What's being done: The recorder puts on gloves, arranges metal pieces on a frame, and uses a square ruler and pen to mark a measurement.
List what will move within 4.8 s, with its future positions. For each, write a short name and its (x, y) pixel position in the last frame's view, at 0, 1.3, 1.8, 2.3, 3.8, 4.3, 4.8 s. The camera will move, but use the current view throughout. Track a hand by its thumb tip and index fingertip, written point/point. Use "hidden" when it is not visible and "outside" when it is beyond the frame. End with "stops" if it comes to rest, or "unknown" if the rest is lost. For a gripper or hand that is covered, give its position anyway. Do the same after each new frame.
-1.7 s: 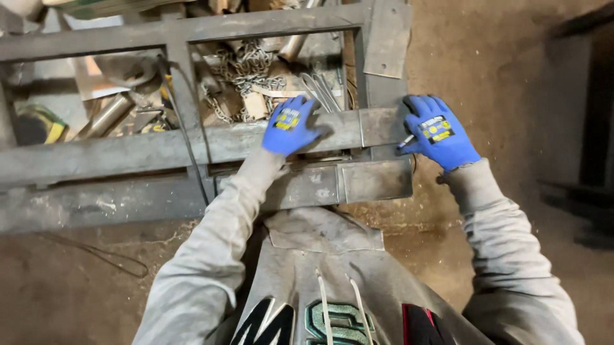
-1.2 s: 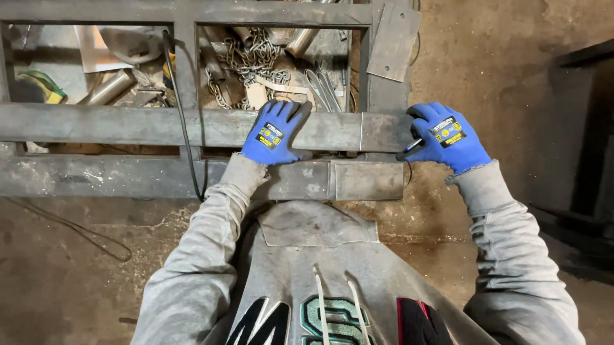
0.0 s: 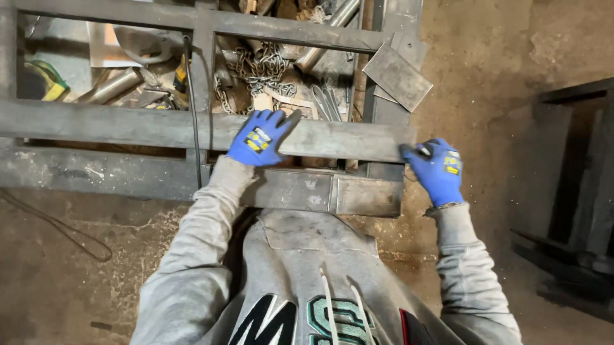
long flat steel bar: (182, 129) (162, 149) (159, 135) stops
stack of small steel plates: (366, 196) (366, 196) (371, 201) (361, 201) (411, 5) outside outside
thin blue marking pen: (424, 150) (363, 173) (381, 208) (374, 207) (434, 12) hidden hidden
left hand: (286, 159)/(299, 114) (205, 210)/(185, 183) (240, 165)/(234, 145) (289, 184)/(286, 161) (306, 193)/(290, 182) (318, 182)/(303, 174) (314, 164)/(298, 154)
right hand: (402, 152)/(418, 152) (352, 175)/(361, 163) (371, 233)/(387, 180) (371, 228)/(385, 191) (424, 36)/outside unknown

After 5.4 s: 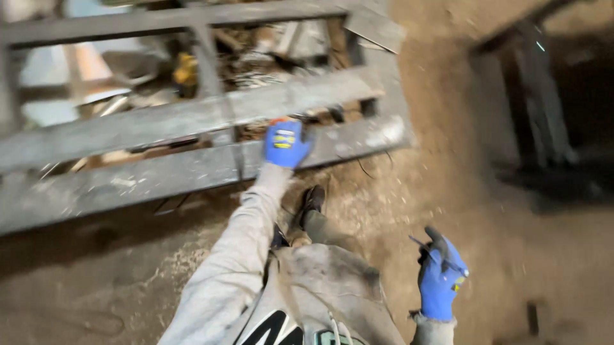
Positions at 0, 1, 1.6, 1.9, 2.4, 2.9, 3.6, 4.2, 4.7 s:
thin blue marking pen: (427, 249) (497, 311) (508, 314) (511, 314) (517, 322) (514, 320) (446, 313) (460, 319) (450, 311)
left hand: (311, 131)/(299, 132) (246, 123)/(232, 120) unknown
right hand: (438, 241)/(430, 229) (495, 306)/(504, 292) (502, 306)/(512, 293) (501, 294)/(520, 283) (507, 300)/(528, 288) (506, 304)/(525, 290) (450, 295)/(447, 292) (450, 296)/(448, 291) (445, 294)/(449, 290)

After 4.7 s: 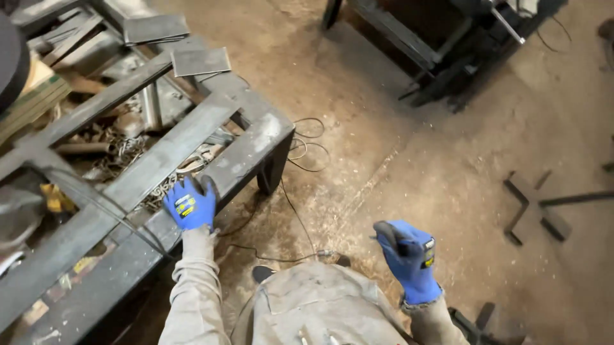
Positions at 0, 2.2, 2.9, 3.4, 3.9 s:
thin blue marking pen: (393, 243) (544, 96) outside outside (606, 35)
right hand: (382, 232)/(381, 227) (534, 87)/(548, 66) (609, 40)/outside outside (605, 32)/(609, 32)

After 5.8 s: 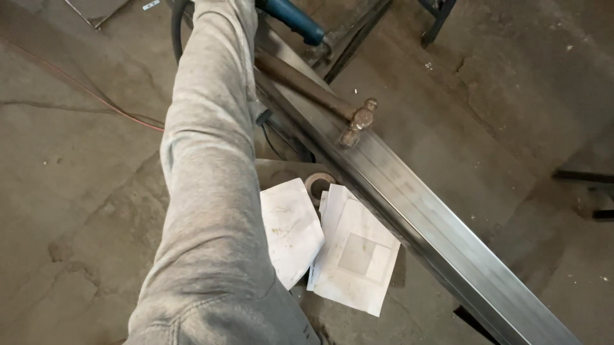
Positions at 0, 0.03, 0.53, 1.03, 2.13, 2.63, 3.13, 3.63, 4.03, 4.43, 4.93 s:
metal try square: hidden hidden hidden (95, 231) outside outside outside outside outside outside outside

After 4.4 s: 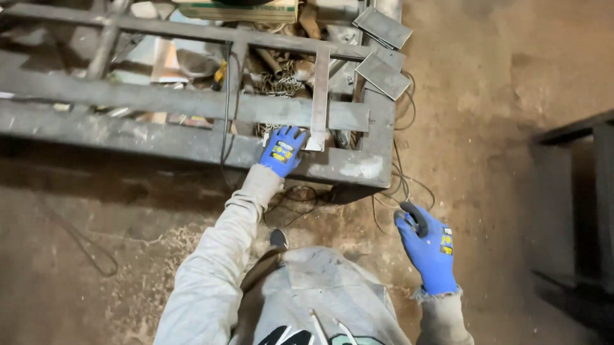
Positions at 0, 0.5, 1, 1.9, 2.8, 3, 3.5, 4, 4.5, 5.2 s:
thin blue marking pen: (411, 220) (384, 137) (386, 138) (386, 120) (336, 125) (337, 128) stops
metal try square: (319, 107) (321, 100) (321, 95) (317, 100) (311, 98) (311, 96) (312, 97) stops
left hand: (293, 164)/(301, 146) (303, 151)/(310, 121) (306, 150)/(313, 118) (299, 141)/(310, 124) (298, 138)/(310, 121) (298, 145)/(310, 120) (295, 148)/(315, 115) (293, 150)/(312, 107) (297, 151)/(315, 106) (297, 152)/(316, 113)
right hand: (398, 216)/(405, 207) (373, 134)/(380, 136) (375, 141)/(376, 143) (378, 119)/(387, 104) (335, 142)/(340, 104) (335, 145)/(342, 108) stops

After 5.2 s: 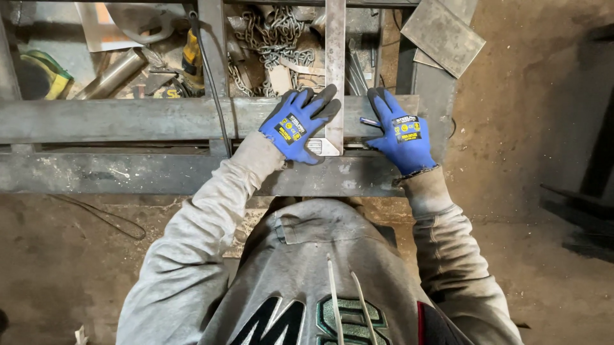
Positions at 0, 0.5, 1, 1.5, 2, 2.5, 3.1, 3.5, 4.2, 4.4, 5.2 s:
thin blue marking pen: (370, 122) (373, 126) (372, 125) (368, 139) (364, 154) (358, 148) (358, 135) (359, 135) (355, 144) (355, 123) (355, 123)
right hand: (368, 146)/(372, 92) (367, 148)/(374, 95) (368, 147)/(376, 93) (406, 145)/(406, 123) (357, 156)/(366, 139) (350, 154)/(356, 143) (347, 136)/(354, 123) (347, 131)/(355, 123) (343, 137)/(353, 130) (347, 121)/(353, 117) (344, 119)/(353, 113)

